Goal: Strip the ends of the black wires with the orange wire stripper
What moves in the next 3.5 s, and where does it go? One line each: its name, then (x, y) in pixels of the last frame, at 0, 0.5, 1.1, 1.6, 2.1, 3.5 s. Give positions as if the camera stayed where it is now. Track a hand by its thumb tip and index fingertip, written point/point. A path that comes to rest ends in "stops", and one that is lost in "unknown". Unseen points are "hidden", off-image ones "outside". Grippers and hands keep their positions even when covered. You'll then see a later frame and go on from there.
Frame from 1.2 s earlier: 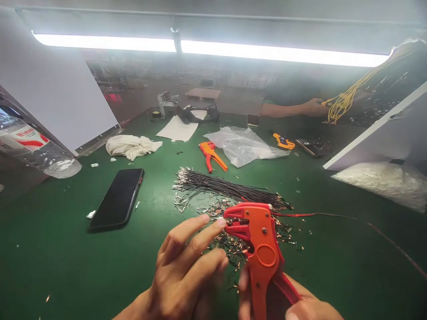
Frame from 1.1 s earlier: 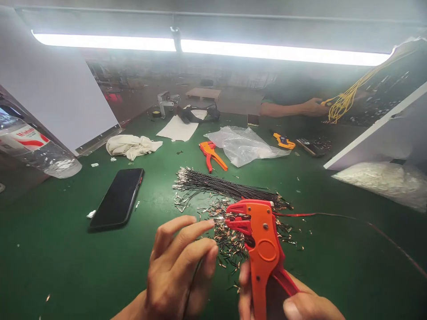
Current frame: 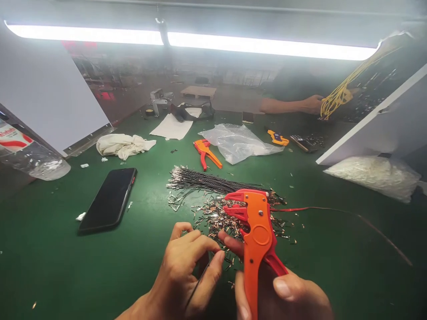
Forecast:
orange and red wire stripper: (260, 235) (249, 260) (244, 255) (243, 259) stops
single black wire: (197, 284) (171, 279) (170, 272) (168, 277) (166, 315) (172, 319)
left hand: (213, 252)/(219, 265) (204, 238)/(200, 267) (210, 248)/(210, 283) (207, 250)/(210, 288) (206, 259)/(205, 291) (208, 261)/(206, 291)
right hand: (276, 283)/(228, 243) (260, 314)/(223, 271) outside/(221, 280) outside/(222, 287) outside/(221, 301) (244, 293)/(233, 308)

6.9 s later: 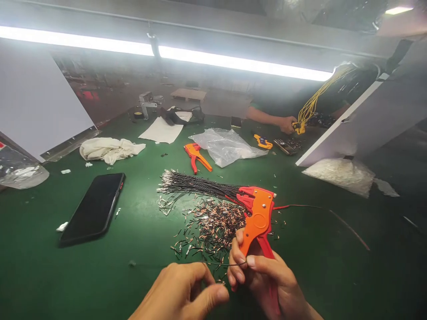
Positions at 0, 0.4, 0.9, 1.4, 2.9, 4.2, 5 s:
orange and red wire stripper: (259, 221) (259, 223) (253, 227) (263, 235) hidden (244, 262) (238, 266)
single black wire: (197, 265) (206, 228) (201, 239) (144, 245) (154, 226) (152, 227) (166, 223)
left hand: (220, 296)/(211, 307) (227, 244)/(225, 263) (217, 242)/(224, 250) (188, 232)/(193, 224) (171, 220)/(186, 214) (186, 228)/(193, 238) (179, 224)/(199, 227)
right hand: (249, 260)/(241, 245) (248, 258)/(239, 250) (243, 264)/(234, 254) (265, 301)/(244, 266) unknown

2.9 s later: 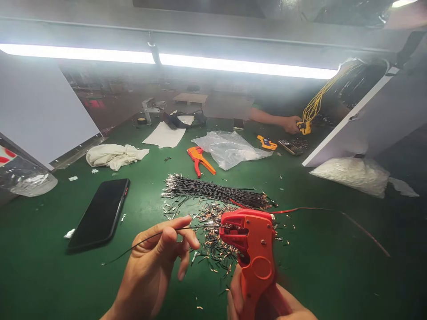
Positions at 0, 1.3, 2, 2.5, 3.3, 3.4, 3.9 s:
orange and red wire stripper: hidden (253, 270) (247, 274) (244, 277) (248, 276) (250, 271) (273, 250)
single black wire: (159, 234) (157, 234) (171, 230) (171, 227) (151, 230) (145, 233) (156, 247)
left hand: (176, 228)/(191, 220) (192, 235)/(199, 245) (185, 231)/(205, 235) (187, 235)/(196, 244) (194, 232)/(197, 230) (196, 232)/(198, 235) (208, 240)/(209, 254)

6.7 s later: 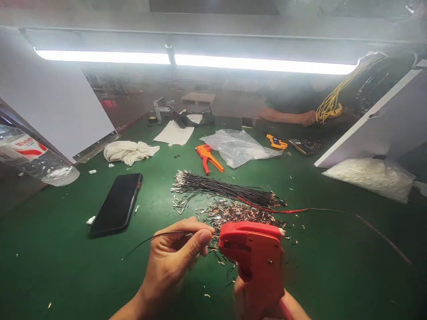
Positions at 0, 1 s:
left hand: (211, 232)/(212, 235) (200, 225)/(206, 245)

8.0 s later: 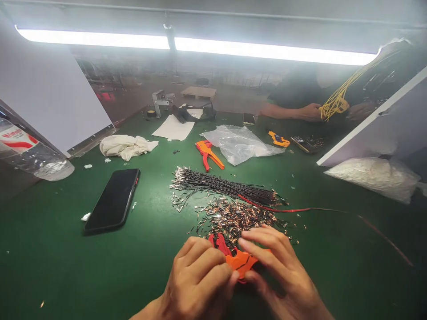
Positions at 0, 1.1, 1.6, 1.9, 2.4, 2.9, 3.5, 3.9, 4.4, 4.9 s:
orange and red wire stripper: (240, 261) (242, 264) (242, 264) (242, 268) (250, 232) (242, 240) (245, 251) (244, 247) (244, 255) (240, 251)
single black wire: hidden hidden (189, 245) (177, 255) (179, 278) (171, 283) (164, 279) (181, 297) (172, 294) hidden
left hand: (228, 264)/(233, 277) (221, 264)/(230, 280) (206, 231)/(212, 238) (199, 222)/(201, 237) (198, 241)/(200, 271) (196, 242)/(188, 275) (194, 235)/(185, 270) (201, 253)/(191, 290) (194, 248)/(183, 285) (202, 257)/(194, 298)
right hand: (247, 273)/(238, 246) (266, 234)/(257, 220) (250, 279)/(245, 240) (273, 290)/(256, 253) (287, 261)/(239, 255) (269, 290)/(225, 267) (268, 302)/(225, 278) (268, 304)/(226, 279) outside/(225, 286) (268, 297)/(223, 280)

